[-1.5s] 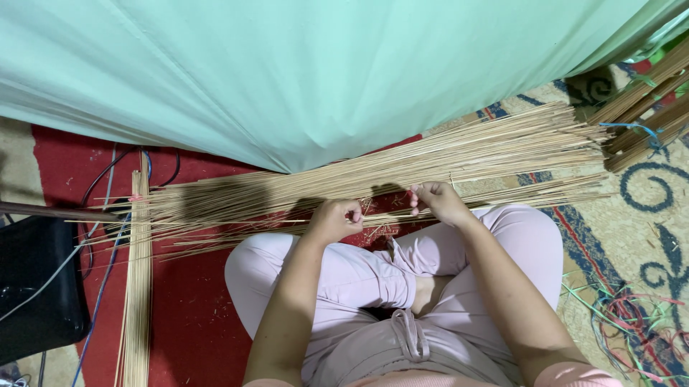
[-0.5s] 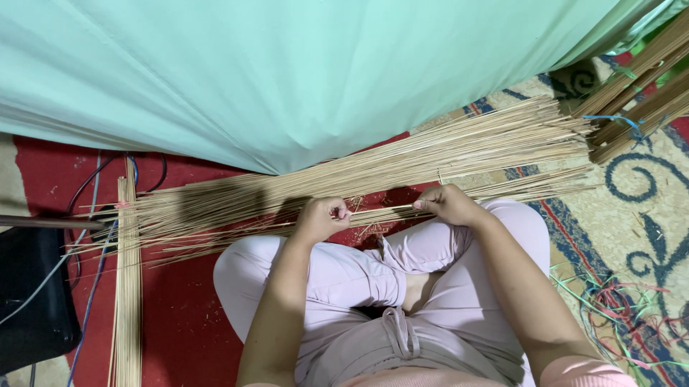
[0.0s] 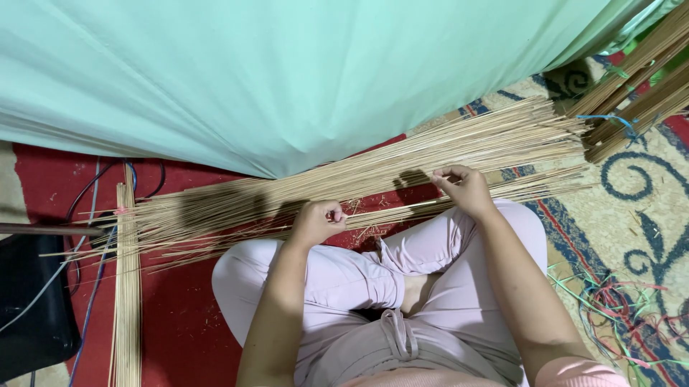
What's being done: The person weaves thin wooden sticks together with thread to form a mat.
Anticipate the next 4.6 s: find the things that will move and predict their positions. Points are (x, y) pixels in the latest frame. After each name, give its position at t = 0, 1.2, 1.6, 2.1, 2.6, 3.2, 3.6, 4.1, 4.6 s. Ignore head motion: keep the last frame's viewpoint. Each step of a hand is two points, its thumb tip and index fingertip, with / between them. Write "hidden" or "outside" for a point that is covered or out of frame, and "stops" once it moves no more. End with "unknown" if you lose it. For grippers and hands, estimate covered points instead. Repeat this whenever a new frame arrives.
right hand: (433, 180)/(432, 173) (428, 192)/(429, 197) (427, 204)/(427, 204) (430, 194)/(429, 199) (426, 201)/(430, 206) (425, 206)/(424, 207) (425, 201)/(427, 207) (427, 180)/(423, 185) (426, 180)/(424, 181)

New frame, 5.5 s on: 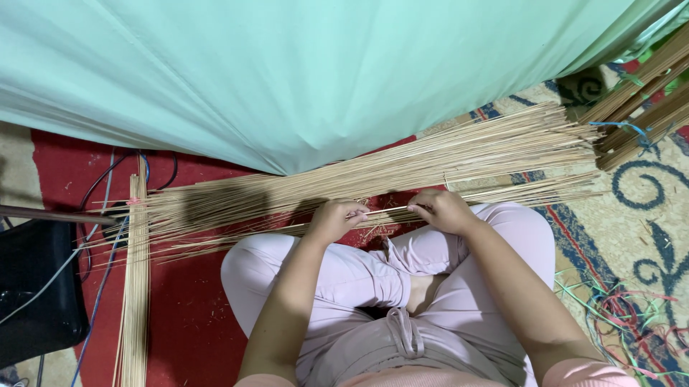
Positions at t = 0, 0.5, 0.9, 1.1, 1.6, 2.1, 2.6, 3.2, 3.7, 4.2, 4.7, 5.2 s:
thin wooden stick: (285, 227) (294, 204) (296, 195) (297, 199) (300, 214) (294, 212) (294, 192) hidden hidden hidden hidden hidden
left hand: (363, 219)/(366, 212) (335, 203)/(335, 202) (321, 192)/(316, 187) (331, 206)/(333, 194) (332, 217)/(329, 222) (335, 198)/(342, 197) (324, 179)/(333, 178) (291, 163)/(305, 164) (346, 170)/(347, 168) (345, 178)/(348, 175) (353, 221)/(356, 221) (351, 198)/(355, 192)
right hand: (410, 208)/(410, 208) (425, 194)/(424, 191) (424, 190)/(423, 186) (422, 194)/(421, 190) (442, 195)/(442, 192) (448, 192)/(446, 190) (440, 197)/(435, 196) (443, 205)/(439, 206) (437, 207)/(433, 203) (438, 210)/(437, 207) stops

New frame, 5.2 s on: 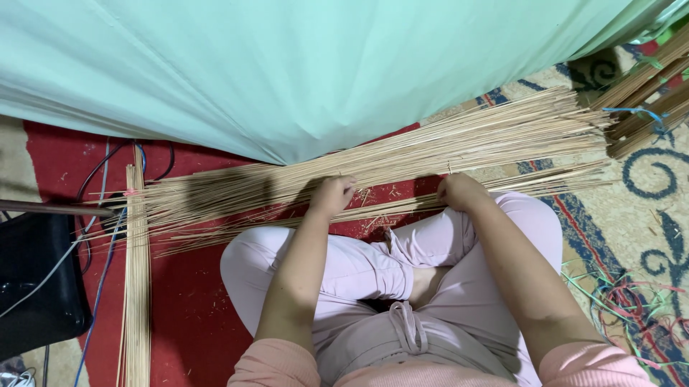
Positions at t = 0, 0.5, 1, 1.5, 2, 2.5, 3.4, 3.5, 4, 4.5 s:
thin wooden stick: hidden hidden hidden (359, 183) (362, 187) (350, 186) (351, 208) (350, 207) (349, 199) (349, 193)
left hand: (352, 189)/(356, 183) (348, 195)/(343, 188) (346, 184)/(345, 181) (372, 187)/(366, 180) (357, 194)/(354, 193) (324, 191)/(307, 204) (390, 203)/(384, 206) (384, 200)/(378, 205) (376, 196)/(372, 197) (325, 197)/(326, 199)
right hand: (444, 201)/(440, 199) (427, 192)/(432, 188) (424, 180)/(426, 165) (406, 180)/(406, 173) (412, 180)/(406, 177) (455, 168)/(460, 166) (400, 205)/(399, 202) (406, 200)/(406, 198) (425, 191)/(420, 187) (494, 176)/(490, 177)

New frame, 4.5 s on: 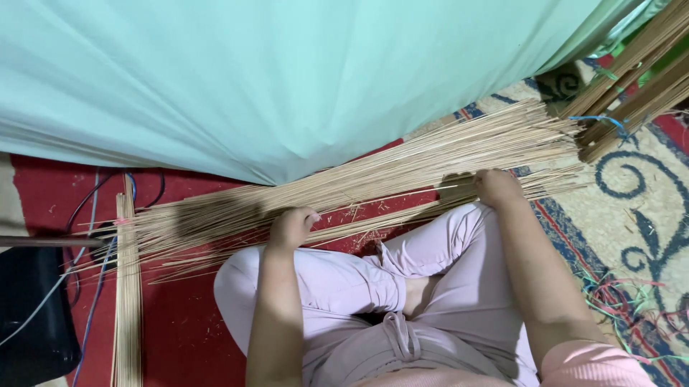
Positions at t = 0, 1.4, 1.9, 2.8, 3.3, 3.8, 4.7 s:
thin wooden stick: (339, 209) (340, 224) hidden hidden hidden hidden hidden
thin wooden stick: hidden hidden hidden hidden (333, 192) (336, 201) (330, 206)
left hand: (315, 214)/(317, 216) (340, 230)/(333, 223) (349, 203)/(354, 199) (330, 186)/(330, 175) (359, 193)/(356, 188) (328, 212)/(325, 208) (337, 204)/(328, 205)
right hand: (476, 184)/(473, 185) (402, 214)/(408, 204) (397, 195)/(391, 183) (412, 175)/(411, 171) (391, 183)/(391, 181) (423, 179)/(421, 175) (430, 180)/(430, 177)

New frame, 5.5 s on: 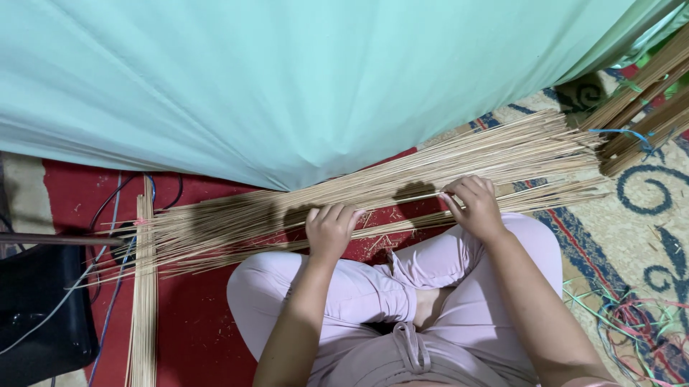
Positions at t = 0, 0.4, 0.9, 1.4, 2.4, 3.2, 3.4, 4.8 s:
thin wooden stick: (339, 216) (335, 217) (335, 221) (343, 246) (305, 230) (288, 240) (294, 241) (274, 251)
left hand: (362, 211)/(354, 211) (356, 209)/(352, 215) (361, 207)/(355, 214) (402, 231)/(395, 234) (362, 219)/(359, 220) (367, 223)/(363, 221) (365, 222)/(363, 221) (364, 231)/(350, 231)
right hand: (443, 195)/(445, 194) (442, 195)/(444, 194) (456, 194)/(460, 194) (479, 191)/(480, 193) (438, 205)/(440, 203) (434, 207)/(435, 205) stops

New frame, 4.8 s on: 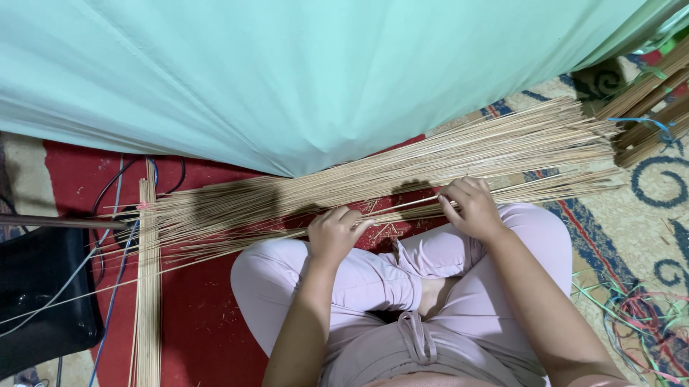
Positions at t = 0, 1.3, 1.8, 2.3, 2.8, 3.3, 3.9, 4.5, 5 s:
thin wooden stick: (280, 239) (296, 233) (306, 232) (309, 230) (304, 230) (305, 230) (305, 232) (308, 230) (309, 224)
left hand: (372, 220)/(358, 220) (371, 217)/(369, 215) (371, 223)/(360, 228) (374, 225)/(359, 232) (379, 218)/(380, 215) (379, 217)/(373, 218) (379, 219)/(377, 218) (393, 217)/(389, 218) (387, 216)/(382, 214)
right hand: (441, 198)/(441, 196) (423, 209)/(422, 208) (424, 211)/(424, 208) (423, 211)/(423, 209) (426, 209)/(425, 207) (422, 211)/(423, 208) (424, 212)/(424, 209) (413, 216)/(412, 215) (418, 212)/(419, 209)

